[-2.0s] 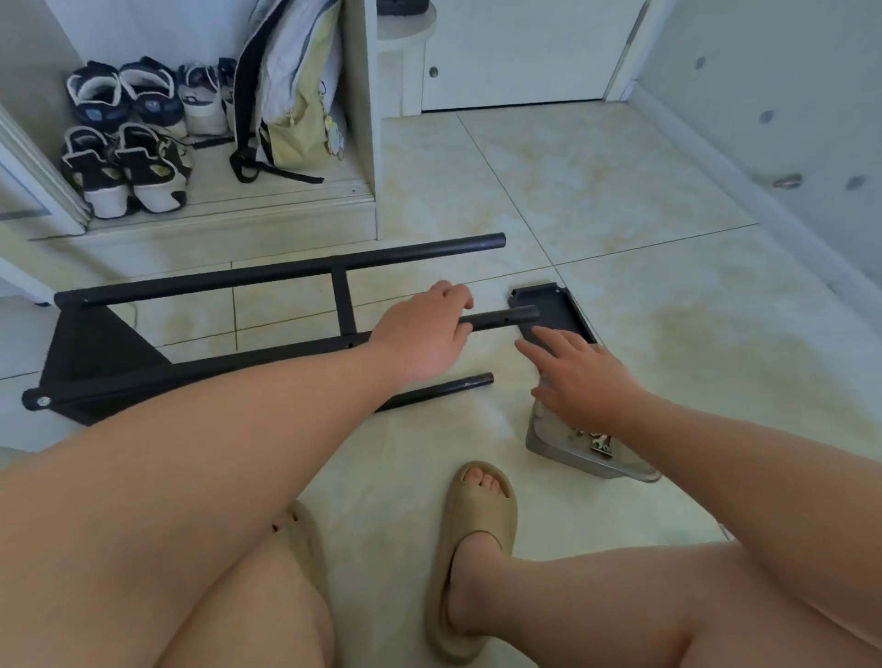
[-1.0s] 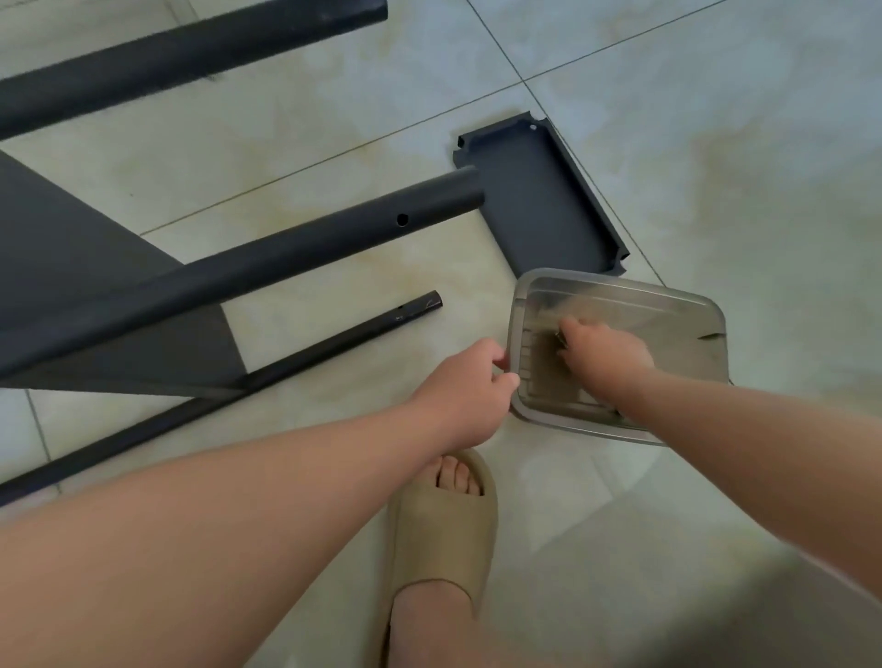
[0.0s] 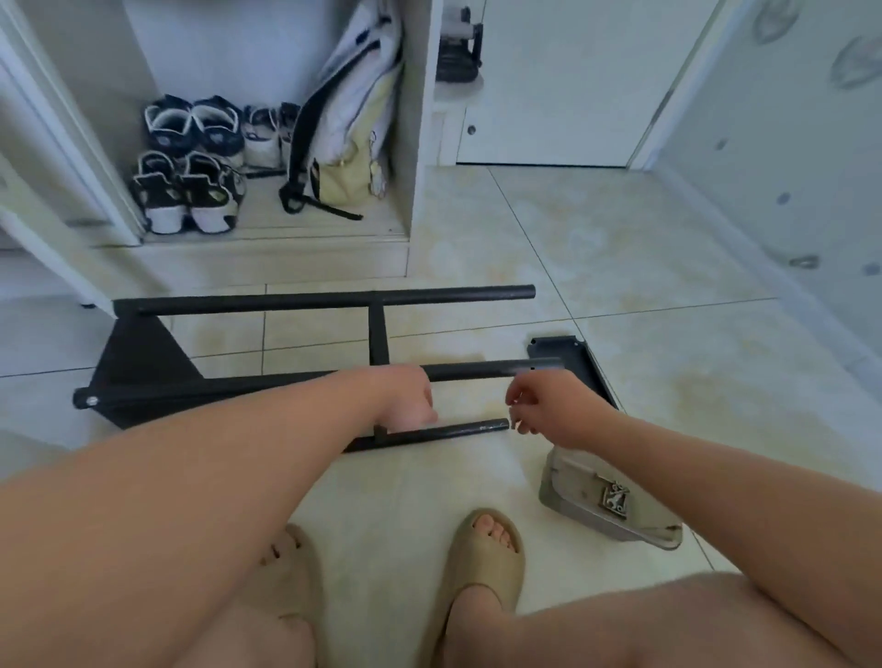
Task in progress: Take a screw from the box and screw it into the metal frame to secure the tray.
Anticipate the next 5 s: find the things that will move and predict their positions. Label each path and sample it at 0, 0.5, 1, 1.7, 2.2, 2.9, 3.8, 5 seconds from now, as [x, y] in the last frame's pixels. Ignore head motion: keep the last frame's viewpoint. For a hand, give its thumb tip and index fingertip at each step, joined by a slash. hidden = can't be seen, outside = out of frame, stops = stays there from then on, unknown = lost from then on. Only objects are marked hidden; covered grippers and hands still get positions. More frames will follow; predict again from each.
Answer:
silver screw: [514, 421] [387, 367] [384, 372] [382, 377] hidden hidden [383, 379] [383, 379]
left hand: [431, 409]/[414, 424] [336, 353]/[340, 361] [365, 343]/[361, 349] [379, 362]/[371, 374] [375, 362]/[372, 376] [378, 360]/[367, 365] [366, 350]/[355, 332] [559, 470]/[544, 455]
right hand: [518, 407]/[510, 408] [403, 360]/[390, 364] [403, 361]/[390, 368] [393, 380]/[387, 385] [391, 380]/[385, 384] [384, 371]/[395, 382] [411, 382]/[422, 371] [628, 507]/[618, 504]

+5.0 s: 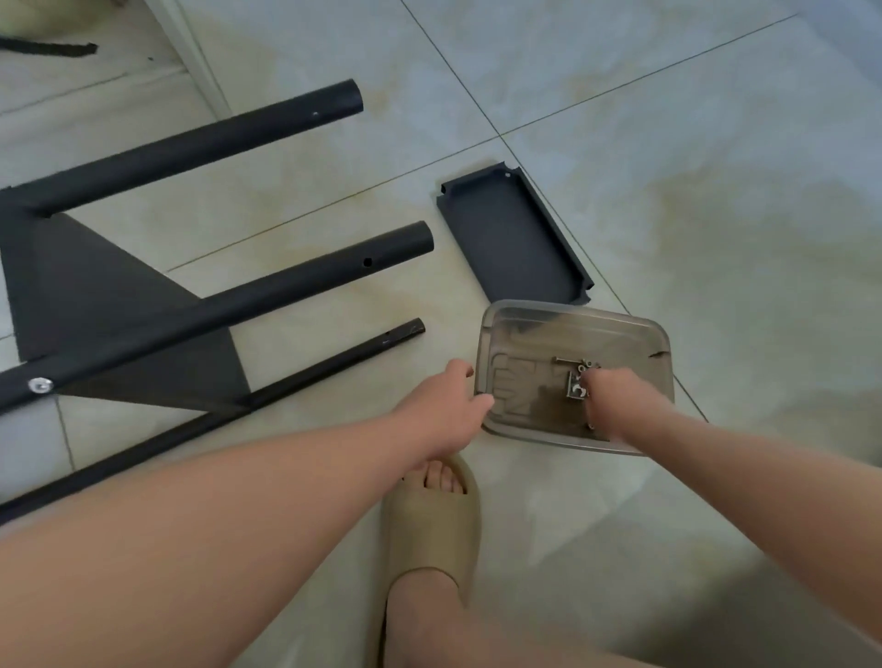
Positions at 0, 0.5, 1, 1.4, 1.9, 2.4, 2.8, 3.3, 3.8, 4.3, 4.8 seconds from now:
small metal nut: hidden hidden hidden [552, 388] [546, 379] [406, 362] outside outside outside hidden hidden
left hand: [488, 391]/[469, 368] [492, 388]/[484, 389] [493, 388]/[484, 387] [493, 389]/[483, 387] [486, 392]/[464, 374] [260, 402]/[276, 410] outside outside outside [60, 352]/[87, 350] [64, 358]/[88, 361]
right hand: [600, 399]/[586, 396] [602, 380]/[588, 379] [582, 382]/[576, 379] [554, 393]/[556, 386] [546, 380]/[547, 383] [401, 353]/[405, 356] outside outside [13, 344]/[94, 324] [33, 386]/[102, 380] [43, 379]/[116, 367]

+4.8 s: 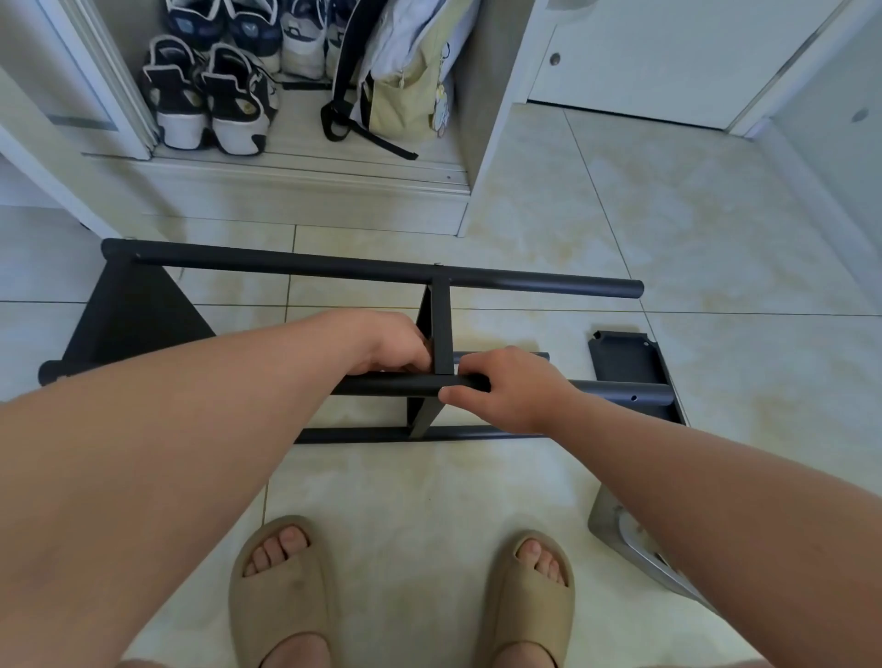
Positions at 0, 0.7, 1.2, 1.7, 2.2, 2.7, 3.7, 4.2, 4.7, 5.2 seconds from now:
right hand: [440, 386]/[478, 397] [439, 386]/[462, 388] [439, 386]/[460, 389] [440, 386]/[461, 388] [440, 386]/[461, 388] [440, 386]/[464, 389] [440, 386]/[469, 392] stops

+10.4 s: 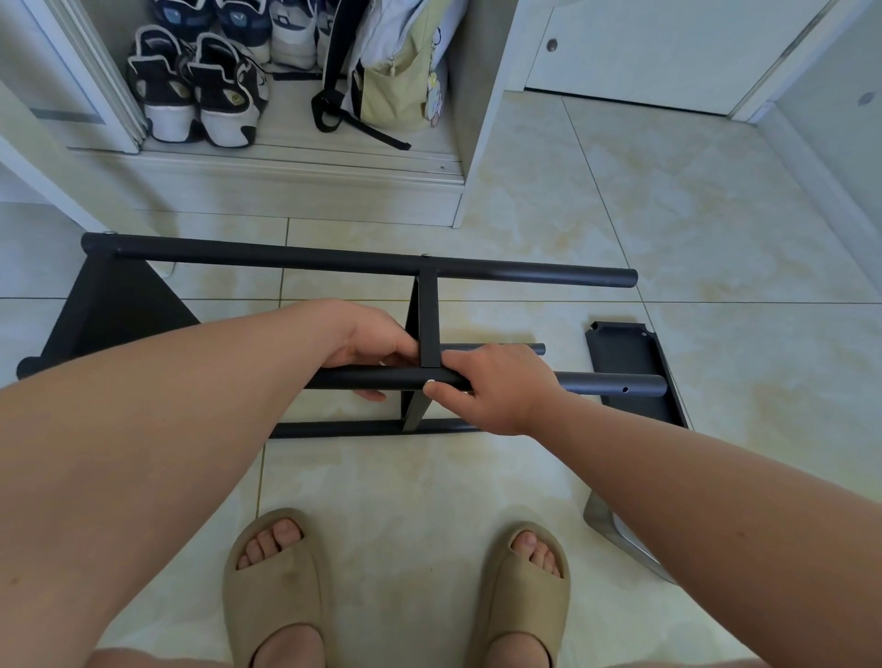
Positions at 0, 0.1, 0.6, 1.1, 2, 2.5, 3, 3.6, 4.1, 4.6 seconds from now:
left hand: [425, 364]/[428, 374] [424, 367]/[427, 375] [422, 367]/[429, 376] [410, 373]/[428, 376] [424, 370]/[430, 379] [415, 373]/[428, 378] [406, 373]/[425, 376] [421, 371]/[431, 380] stops

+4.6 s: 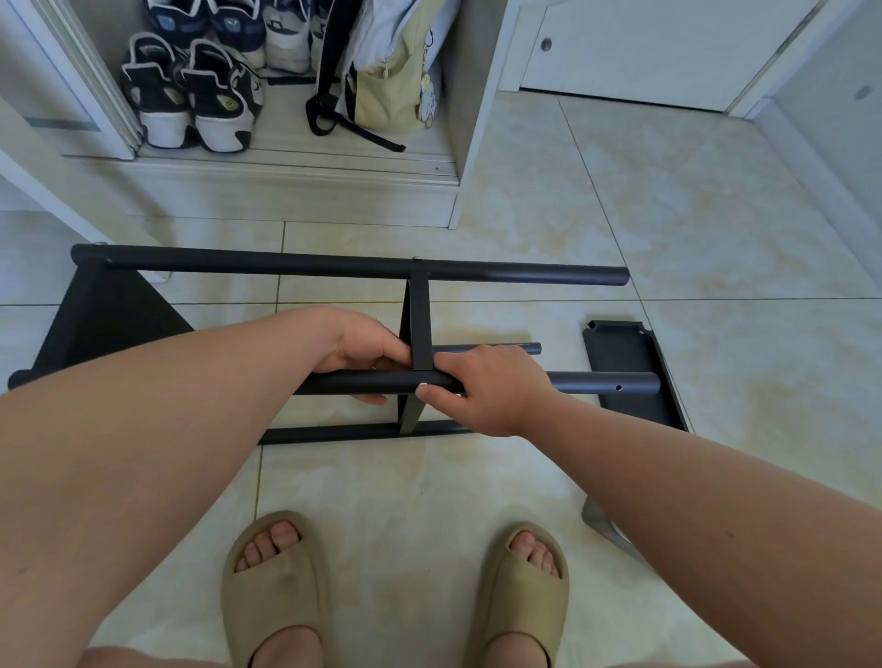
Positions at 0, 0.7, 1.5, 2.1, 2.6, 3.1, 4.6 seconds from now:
left hand: [420, 370]/[424, 380] [412, 372]/[425, 378] [404, 376]/[421, 371] [402, 377]/[422, 373] [405, 375]/[423, 376] [415, 372]/[425, 381] [412, 370]/[425, 375]

